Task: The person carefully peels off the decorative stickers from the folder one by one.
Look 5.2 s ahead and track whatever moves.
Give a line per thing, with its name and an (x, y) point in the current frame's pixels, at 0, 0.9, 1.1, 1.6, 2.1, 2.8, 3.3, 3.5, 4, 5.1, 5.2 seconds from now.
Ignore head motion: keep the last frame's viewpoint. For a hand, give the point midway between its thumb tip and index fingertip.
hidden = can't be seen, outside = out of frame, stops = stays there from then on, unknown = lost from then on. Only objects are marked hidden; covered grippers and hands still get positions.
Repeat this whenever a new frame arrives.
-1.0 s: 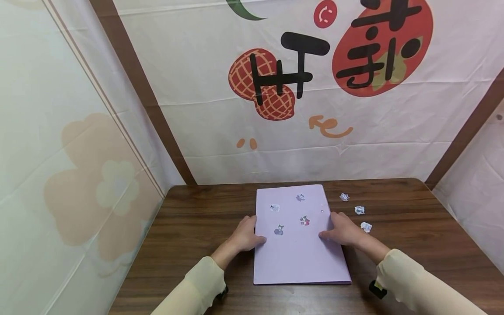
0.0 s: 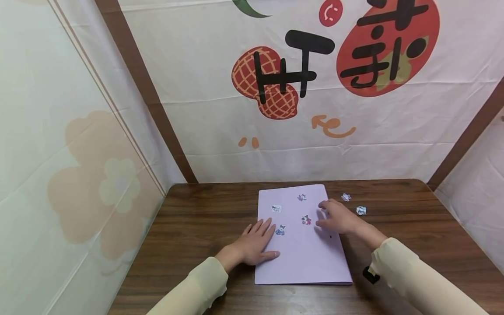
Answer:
right hand: (307, 215) (297, 218) (297, 218) (297, 218) (297, 218) (298, 216) stops

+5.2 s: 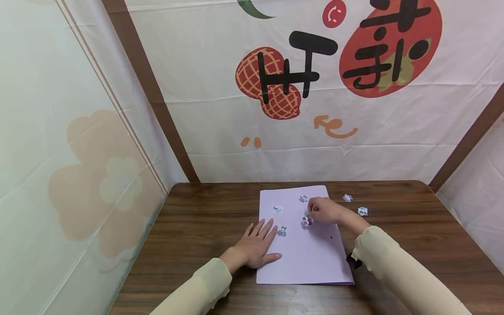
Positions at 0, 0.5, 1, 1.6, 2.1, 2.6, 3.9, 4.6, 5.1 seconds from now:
pink and red cartoon sticker: (307, 220) (316, 221) (337, 227) (351, 247) (367, 272) (377, 278) stops
right hand: (300, 213) (307, 215) (327, 220) (339, 241) (354, 265) (364, 272) (314, 202) (292, 197) (293, 195)

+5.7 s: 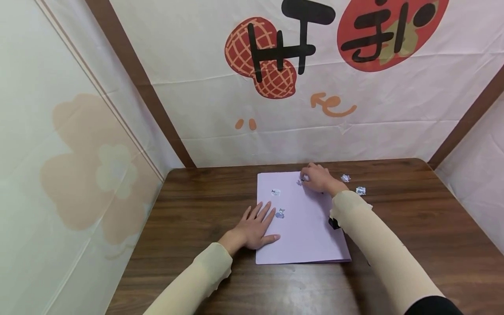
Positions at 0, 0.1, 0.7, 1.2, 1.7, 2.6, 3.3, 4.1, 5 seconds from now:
purple cartoon sticker: (301, 181) (300, 181) (300, 182) (300, 182) (301, 182) (301, 181) (303, 177) (304, 205) (314, 259)
right hand: (291, 180) (291, 180) (291, 180) (291, 180) (292, 178) (292, 177) (292, 178) (293, 204) (302, 255)

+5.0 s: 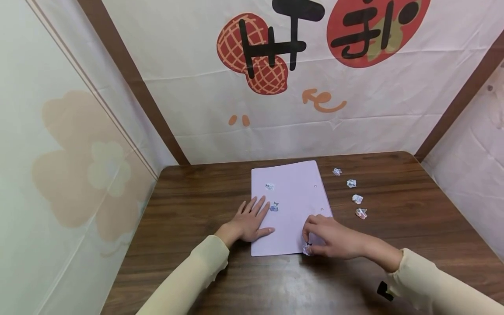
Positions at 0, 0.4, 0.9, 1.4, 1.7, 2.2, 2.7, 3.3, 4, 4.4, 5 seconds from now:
purple cartoon sticker: (307, 249) (308, 270) (311, 274) stops
right hand: (296, 246) (296, 266) (298, 270) (288, 257) (279, 232) (268, 209) (264, 204) stops

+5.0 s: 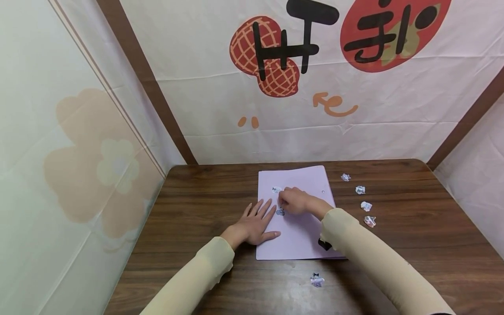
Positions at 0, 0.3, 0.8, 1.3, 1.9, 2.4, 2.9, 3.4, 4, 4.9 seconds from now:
blue-purple cartoon sticker: (280, 211) (281, 211) (280, 210) (282, 208) (284, 215) (282, 238) (278, 264) (276, 283) stops
right hand: (272, 205) (272, 205) (272, 206) (275, 203) (276, 212) (271, 234) (265, 257) (265, 278) (265, 277) (256, 190)

